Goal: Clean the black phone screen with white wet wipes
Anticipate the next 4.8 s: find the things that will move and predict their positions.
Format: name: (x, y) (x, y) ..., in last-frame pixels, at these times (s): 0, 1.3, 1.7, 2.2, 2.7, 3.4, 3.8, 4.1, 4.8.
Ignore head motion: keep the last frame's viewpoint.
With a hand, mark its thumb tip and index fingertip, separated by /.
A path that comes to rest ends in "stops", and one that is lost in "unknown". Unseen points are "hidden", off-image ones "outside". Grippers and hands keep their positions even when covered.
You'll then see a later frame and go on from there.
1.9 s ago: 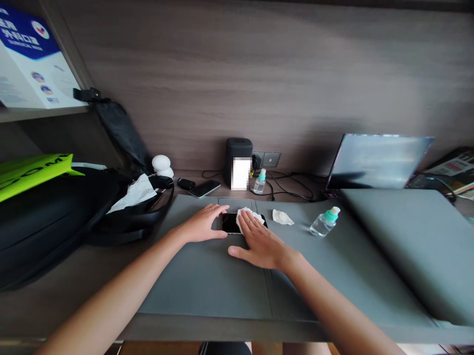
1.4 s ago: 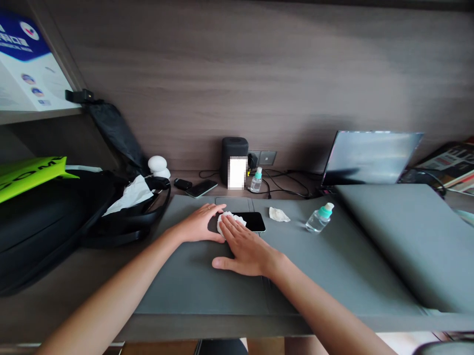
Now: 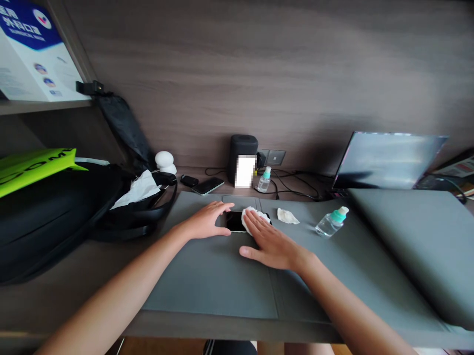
white wet wipe: (253, 218) (266, 218) (237, 217) (262, 238) (286, 251) stops
clear screen protector: (241, 202) (241, 202) (241, 202) (241, 202) (241, 202) (243, 202) (247, 202) (248, 205) (248, 219)
left hand: (228, 232)/(235, 206) (229, 232)/(234, 205) (227, 208)/(232, 204) (227, 208)/(233, 205) (223, 203)/(219, 193) (214, 191)/(220, 191) (220, 198)/(223, 196) (228, 210)/(229, 207) (231, 227)/(233, 205)
right hand: (240, 254)/(241, 216) (254, 256)/(254, 216) (220, 260)/(226, 216) (280, 253)/(258, 240) (255, 210)/(259, 200) (261, 202)/(258, 195) (268, 201)/(264, 198) (270, 213)/(261, 205) (261, 229)/(257, 205)

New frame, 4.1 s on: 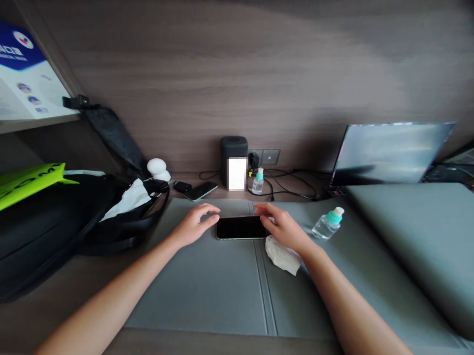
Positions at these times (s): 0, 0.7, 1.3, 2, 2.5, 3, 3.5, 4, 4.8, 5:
clear screen protector: (236, 209) (238, 223) stops
left hand: (217, 215)/(220, 212) (222, 232)/(225, 209) (219, 237)/(223, 210) stops
right hand: (261, 216)/(253, 208) (253, 233)/(248, 207) (257, 234)/(250, 210) (257, 232)/(250, 217) (256, 232)/(250, 218) (256, 235)/(250, 218) stops

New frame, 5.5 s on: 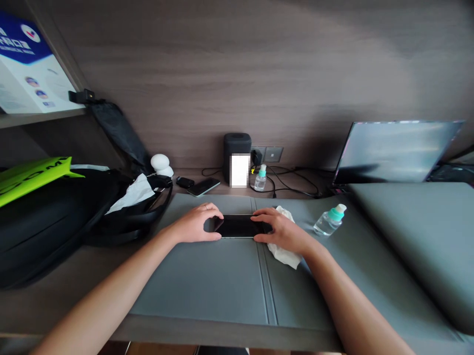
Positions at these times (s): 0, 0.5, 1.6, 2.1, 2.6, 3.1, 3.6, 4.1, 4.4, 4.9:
white wet wipe: (284, 254) (284, 254) (284, 254) (284, 254) (284, 254) (284, 254) (284, 254) (284, 254) (271, 246) (238, 220)
left hand: (219, 236)/(224, 221) (223, 238)/(225, 222) (224, 237)/(228, 224) (225, 238)/(232, 225) (226, 237)/(234, 228) (229, 240)/(235, 228) (229, 237)/(234, 227) (228, 236)/(233, 222) (227, 239)/(229, 221) (227, 238)/(229, 218)
right hand: (256, 238)/(250, 219) (254, 235)/(250, 221) (238, 234)/(244, 229) (242, 231)/(248, 231) (250, 222)/(249, 229) (249, 225)/(243, 228) (248, 228)/(243, 231) (259, 224)/(256, 226) (273, 252)/(269, 242) (253, 228)/(246, 222)

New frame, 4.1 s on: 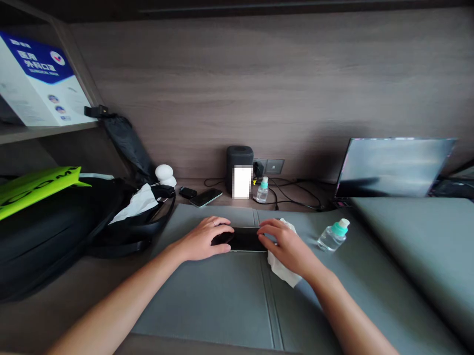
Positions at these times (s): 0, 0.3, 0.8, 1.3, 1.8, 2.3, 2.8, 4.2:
white wet wipe: (284, 269) (276, 260) (246, 234) (247, 237) (241, 241) (250, 240) (231, 238) (244, 237)
left hand: (230, 248)/(236, 234) (229, 251)/(232, 233) (229, 250)/(232, 230) (229, 252)/(233, 228) (229, 254)/(234, 228) (220, 250)/(223, 227) (221, 250)/(221, 231) (221, 249)/(221, 231)
right hand: (262, 237)/(259, 238) (277, 266)/(272, 256) (256, 240)/(249, 234) (236, 267)/(237, 233) (229, 276)/(232, 235) (240, 270)/(243, 232) (213, 273)/(225, 231) (231, 271)/(237, 230)

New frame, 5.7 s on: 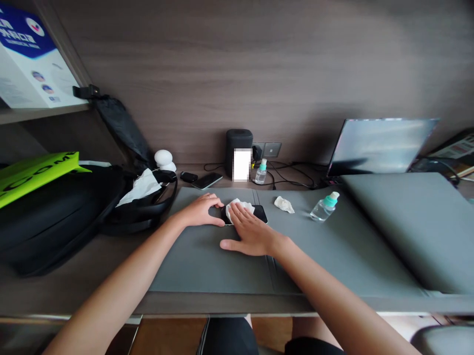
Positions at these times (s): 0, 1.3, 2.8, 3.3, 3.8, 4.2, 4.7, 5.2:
right hand: (223, 247)/(229, 209) (236, 246)/(229, 214) (226, 244)/(221, 215) (230, 238)/(224, 216) (232, 235)/(226, 216) (233, 232)/(225, 213) (232, 239)/(223, 217) (233, 236)/(226, 216)

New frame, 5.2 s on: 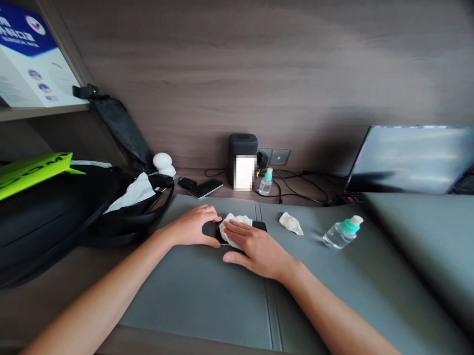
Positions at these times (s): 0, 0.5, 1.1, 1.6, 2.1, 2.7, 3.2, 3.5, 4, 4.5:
right hand: (224, 260)/(219, 233) (223, 268)/(217, 237) (235, 248)/(225, 231) (232, 249)/(222, 231) (235, 246)/(224, 229) (236, 245)/(224, 230) (224, 257)/(218, 231) (226, 253)/(220, 232) (219, 260)/(215, 232) (221, 257)/(218, 239)

